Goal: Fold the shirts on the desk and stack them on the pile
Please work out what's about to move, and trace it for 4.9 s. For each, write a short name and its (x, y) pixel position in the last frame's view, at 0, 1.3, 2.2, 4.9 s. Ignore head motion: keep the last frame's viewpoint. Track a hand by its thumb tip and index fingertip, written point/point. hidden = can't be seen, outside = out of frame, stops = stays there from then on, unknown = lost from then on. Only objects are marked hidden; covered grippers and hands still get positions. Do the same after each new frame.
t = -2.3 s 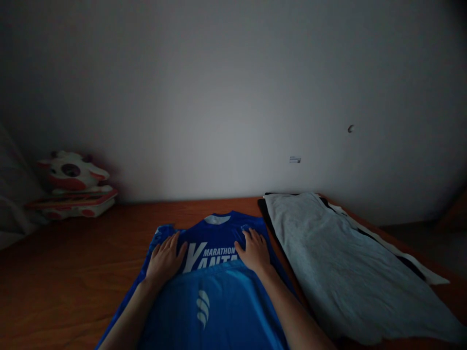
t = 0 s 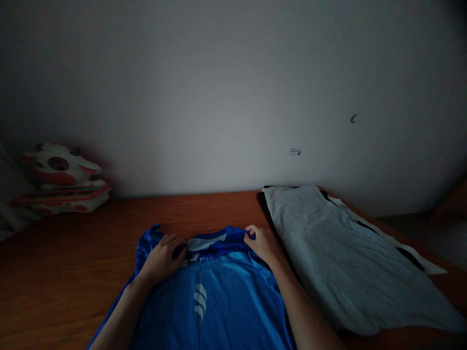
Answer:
blue marathon T-shirt: (207, 289) (207, 284) (203, 278) (204, 279)
left hand: (186, 247)/(186, 246) (171, 237)/(175, 231) (181, 244)/(174, 230) (161, 237)/(157, 229)
right hand: (246, 233)/(244, 231) (250, 229)/(246, 217) (235, 234)/(236, 226) (244, 233)/(246, 224)

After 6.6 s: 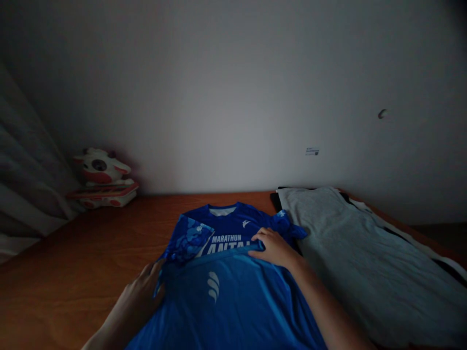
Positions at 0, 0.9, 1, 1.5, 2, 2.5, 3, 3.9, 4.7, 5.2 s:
blue marathon T-shirt: (225, 277) (224, 281) (224, 281) (224, 276) (225, 276) (211, 268) (206, 263) (210, 258) (207, 262) (212, 265)
left hand: (160, 280)/(166, 262) (173, 255)/(182, 241) (174, 259)/(179, 237) (186, 243)/(191, 235) (195, 242)/(199, 235) (178, 243)/(186, 234) (193, 235)/(198, 231) (249, 221)/(252, 221) (231, 221)/(233, 222) (224, 228)/(223, 222)
right hand: (250, 249)/(251, 241) (211, 241)/(208, 234) (200, 245)/(200, 234) (199, 245)/(204, 233) (203, 243)/(204, 238) (193, 234)/(198, 232) (275, 217)/(281, 214) (271, 215)/(277, 210) (269, 252)/(254, 236) (267, 247)/(257, 244)

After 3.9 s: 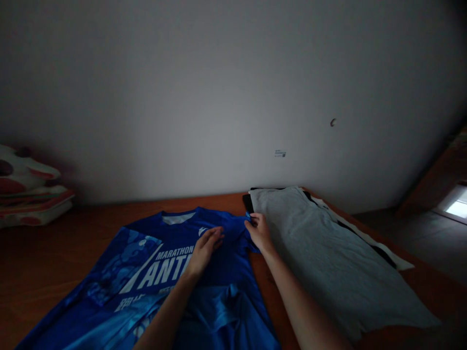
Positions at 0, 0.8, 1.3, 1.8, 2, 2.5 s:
blue marathon T-shirt: (169, 282) (165, 289) (172, 291) (172, 293) (174, 295) (171, 297)
left hand: (217, 231)/(222, 229) (198, 232)/(202, 232) (190, 241)/(189, 234) (186, 244)/(188, 238) (202, 246)/(206, 239) (209, 251)/(211, 238)
right hand: (242, 220)/(248, 215) (240, 262)/(223, 247) (238, 258)/(227, 255) (237, 261)/(228, 261) (229, 261)/(230, 262) (224, 260)/(221, 251)

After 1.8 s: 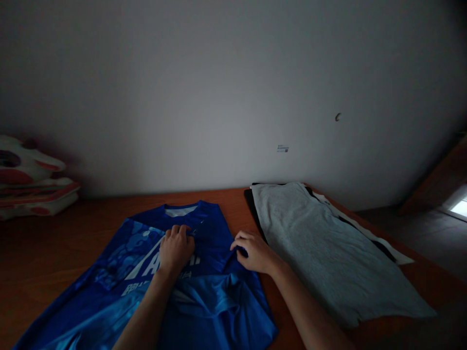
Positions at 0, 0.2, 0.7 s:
left hand: (188, 235)/(190, 229) (204, 237)/(208, 230) (210, 242)/(213, 230)
right hand: (238, 252)/(229, 251) (229, 252)/(230, 252) (225, 251)/(222, 242)

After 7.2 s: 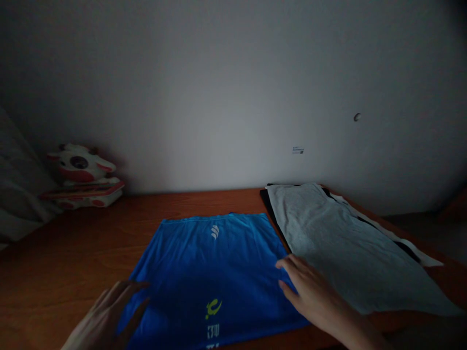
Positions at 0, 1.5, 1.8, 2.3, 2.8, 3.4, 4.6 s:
left hand: (143, 306)/(148, 287) (181, 236)/(173, 226) (181, 236)/(172, 227) (180, 232)/(173, 224) (149, 223)/(150, 230) (145, 228)/(146, 233) (173, 227)/(171, 229)
right hand: (281, 282)/(271, 274) (236, 230)/(241, 218) (244, 226)/(249, 216) (246, 224)/(248, 215) (264, 208)/(262, 220) (273, 215)/(271, 219) (271, 214)/(270, 219)

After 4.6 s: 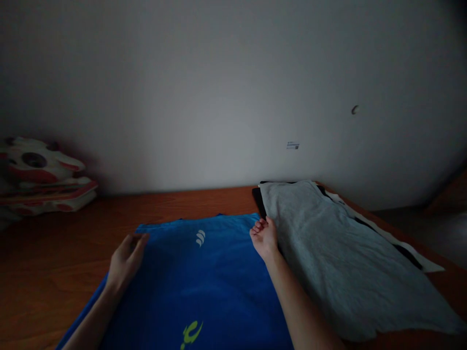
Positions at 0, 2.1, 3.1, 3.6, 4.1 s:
blue marathon T-shirt: (195, 278) (236, 246) (318, 240) stops
left hand: (149, 237)/(145, 239) (229, 177)/(226, 177) (213, 246)/(214, 246) (194, 248)/(195, 249) (194, 247)/(199, 245)
right hand: (264, 216)/(263, 222) (303, 253)/(302, 250) (280, 244)/(280, 244) (228, 246)/(232, 247) (228, 238)/(229, 242)

